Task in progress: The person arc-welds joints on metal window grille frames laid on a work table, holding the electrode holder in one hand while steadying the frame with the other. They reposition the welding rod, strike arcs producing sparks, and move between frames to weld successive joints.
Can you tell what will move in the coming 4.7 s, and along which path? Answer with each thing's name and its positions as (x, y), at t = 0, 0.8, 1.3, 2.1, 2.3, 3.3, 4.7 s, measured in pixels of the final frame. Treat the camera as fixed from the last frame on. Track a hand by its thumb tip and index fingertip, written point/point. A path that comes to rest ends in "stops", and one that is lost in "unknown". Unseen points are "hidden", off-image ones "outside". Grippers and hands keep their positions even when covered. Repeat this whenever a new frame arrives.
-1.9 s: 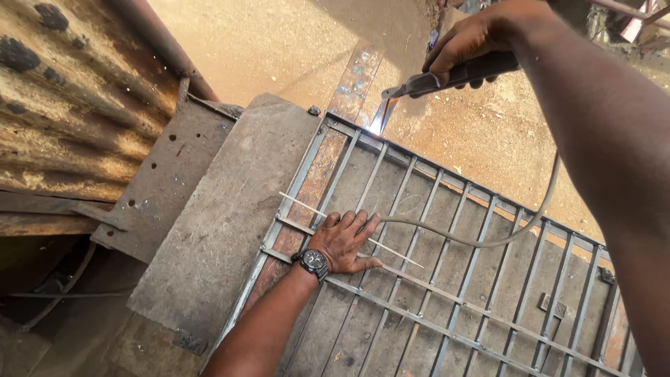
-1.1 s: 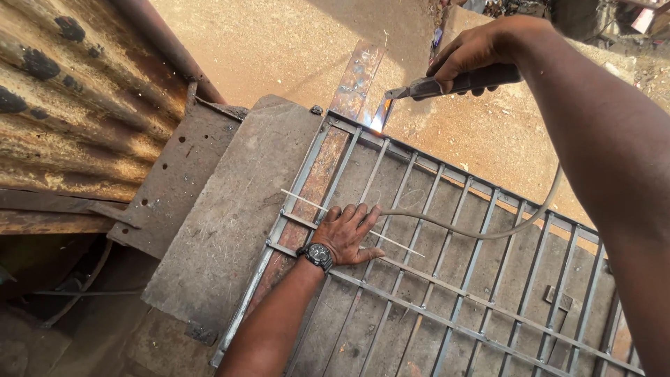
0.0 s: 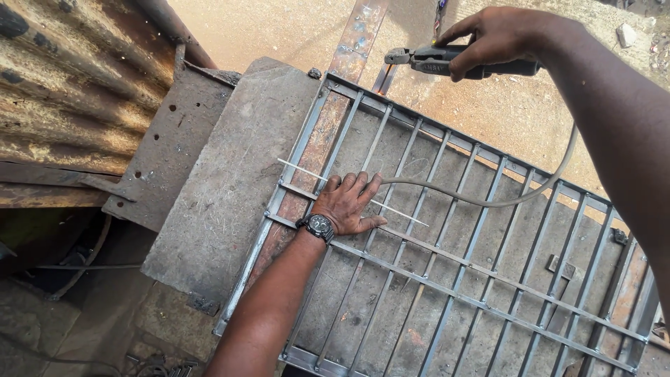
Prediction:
black electrode holder: (459, 62) (451, 67) (434, 98) (434, 107) (434, 104) (436, 120) (426, 115)
long pale welding rod: (353, 192) (352, 190) (351, 191) (351, 189) (351, 189) (351, 204) (335, 179)
left hand: (382, 224)/(376, 177) (381, 219)/(375, 174) (381, 218)/(374, 173) (380, 216)/(373, 172) (379, 215)/(372, 172) (387, 226)/(381, 194) (374, 189)/(366, 165)
right hand: (455, 78)/(446, 41) (447, 86)/(438, 47) (432, 120)/(438, 77) (426, 127)/(437, 87) (428, 122)/(437, 84) (431, 154)/(450, 107) (421, 144)/(434, 103)

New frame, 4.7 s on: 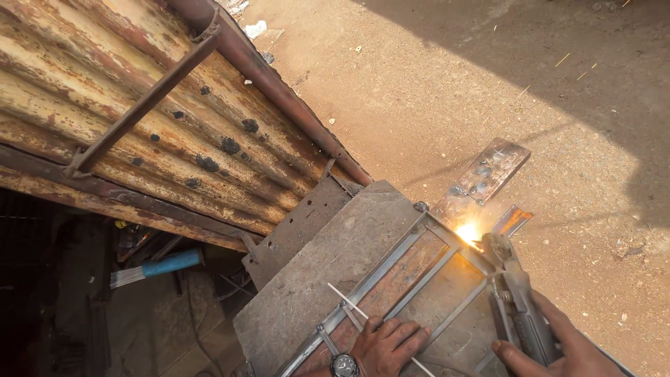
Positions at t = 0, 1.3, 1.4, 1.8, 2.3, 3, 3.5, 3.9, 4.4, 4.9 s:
black electrode holder: (520, 306) hidden hidden hidden outside outside outside outside outside outside
long pale welding rod: (382, 331) (517, 359) (534, 361) (517, 370) outside outside outside outside stops
left hand: (422, 368)/(425, 332) (534, 369)/(534, 362) (548, 375)/(554, 368) outside/(539, 371) outside outside/(545, 376) outside outside outside outside

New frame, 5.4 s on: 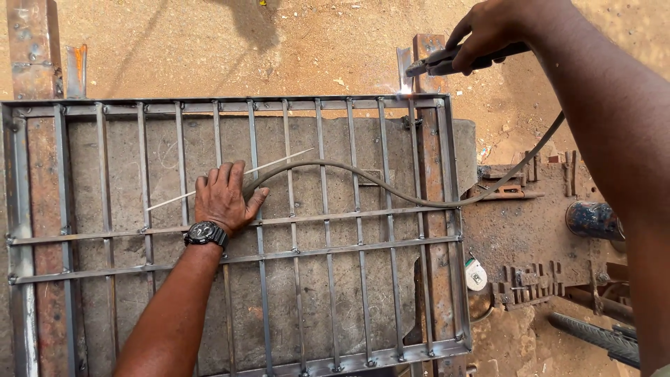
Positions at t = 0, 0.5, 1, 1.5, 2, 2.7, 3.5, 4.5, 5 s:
black electrode holder: (461, 59) (456, 61) (454, 64) (457, 65) (455, 70) (454, 71) (457, 86) stops
long pale welding rod: (230, 179) (224, 180) (223, 178) (221, 180) (219, 180) (220, 180) (218, 179) stops
grey welding cable: (410, 199) (410, 197) (409, 193) (411, 184) (411, 187) (410, 189) (410, 183) stops
left hand: (265, 192)/(240, 164) (266, 193)/(237, 164) (264, 191)/(234, 160) (261, 191)/(231, 161) (262, 190)/(230, 160) (263, 190)/(230, 161) (261, 188)/(229, 160) stops
right hand: (463, 70)/(458, 51) (461, 76)/(454, 51) (461, 82)/(453, 56) (464, 84)/(461, 49) (460, 90)/(454, 59) (460, 89)/(451, 60) (457, 102)/(451, 75) (460, 94)/(450, 70) (459, 96)/(449, 71)

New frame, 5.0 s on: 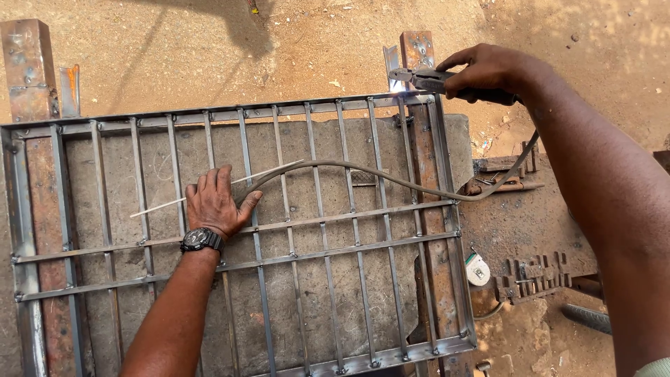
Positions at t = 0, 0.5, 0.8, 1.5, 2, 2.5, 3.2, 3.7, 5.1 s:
black electrode holder: (448, 84) (447, 84) (448, 83) (448, 84) (454, 80) (597, 133) (475, 153) (471, 179) (466, 185)
long pale welding rod: (217, 188) (216, 186) (215, 184) (214, 181) (215, 176) (212, 169) (333, 69) (358, 147) (347, 143)
grey welding cable: (406, 184) (405, 182) (405, 182) (405, 180) (405, 177) (400, 171) (419, 150) (323, 120) (291, 117)
left hand: (260, 195)/(227, 169) (259, 193)/(227, 167) (259, 191)/(226, 165) (258, 188)/(225, 161) (256, 183)/(224, 157) (233, 169)/(222, 153) (374, 78)/(366, 90) (387, 150)/(379, 144) (381, 154)/(371, 151)
right hand: (450, 96)/(440, 71) (449, 95)/(440, 71) (451, 96)/(440, 71) (450, 97)/(442, 71) (459, 97)/(452, 63) (557, 193)/(598, 148) (465, 169)/(490, 178) (464, 199)/(463, 204) (463, 208)/(471, 218)

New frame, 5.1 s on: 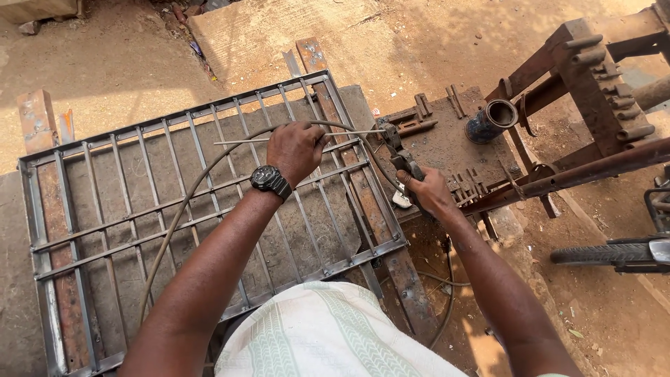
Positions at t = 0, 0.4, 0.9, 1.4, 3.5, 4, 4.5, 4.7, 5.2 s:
black electrode holder: (402, 159) (403, 163) (391, 193) (372, 260) outside outside outside outside outside
long pale welding rod: (298, 137) (300, 142) (279, 175) (243, 238) outside outside (370, 351) (401, 322) (249, 360)
grey welding cable: (256, 134) (266, 130) (284, 131) (264, 176) (298, 347) (302, 341) (244, 306) (206, 234) (181, 283)
left hand: (325, 139)/(318, 141) (323, 143)/(313, 146) (279, 181)/(267, 170) (247, 245)/(235, 225) unknown
right hand: (403, 174)/(417, 188) (402, 185)/(413, 172) (388, 225)/(404, 184) (372, 292)/(387, 252) outside outside outside outside outside

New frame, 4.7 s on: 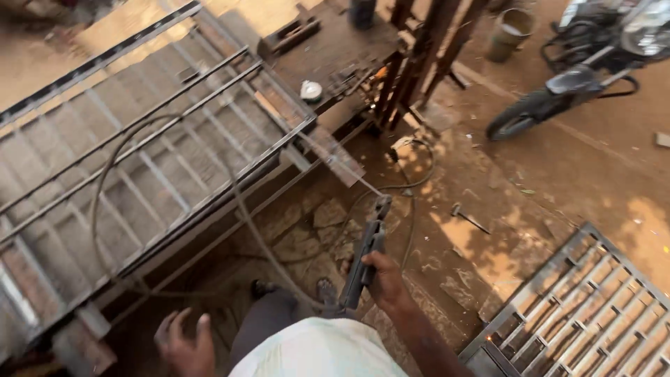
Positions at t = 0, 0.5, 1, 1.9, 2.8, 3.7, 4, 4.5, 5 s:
black electrode holder: (365, 257) (336, 259) (306, 276) (293, 316) (288, 312) (290, 307) (295, 308) (300, 307) (301, 303)
long pale welding rod: (340, 164) (223, 213) (183, 331) (301, 376) outside outside outside outside outside
grey welding cable: (157, 116) (144, 144) (147, 154) (137, 178) (130, 171) (135, 162) (140, 160) (143, 152) (147, 149)
left hand: (209, 312)/(194, 307) (251, 326)/(234, 312) (242, 370)/(219, 363) outside outside outside outside outside outside
right hand: (364, 259)/(355, 256) (343, 285)/(326, 261) (318, 307)/(296, 285) (294, 346)/(278, 310) (280, 340)/(264, 301) (274, 332)/(270, 298) (282, 343)/(282, 292) (293, 324)/(288, 290) (301, 310)/(292, 287)

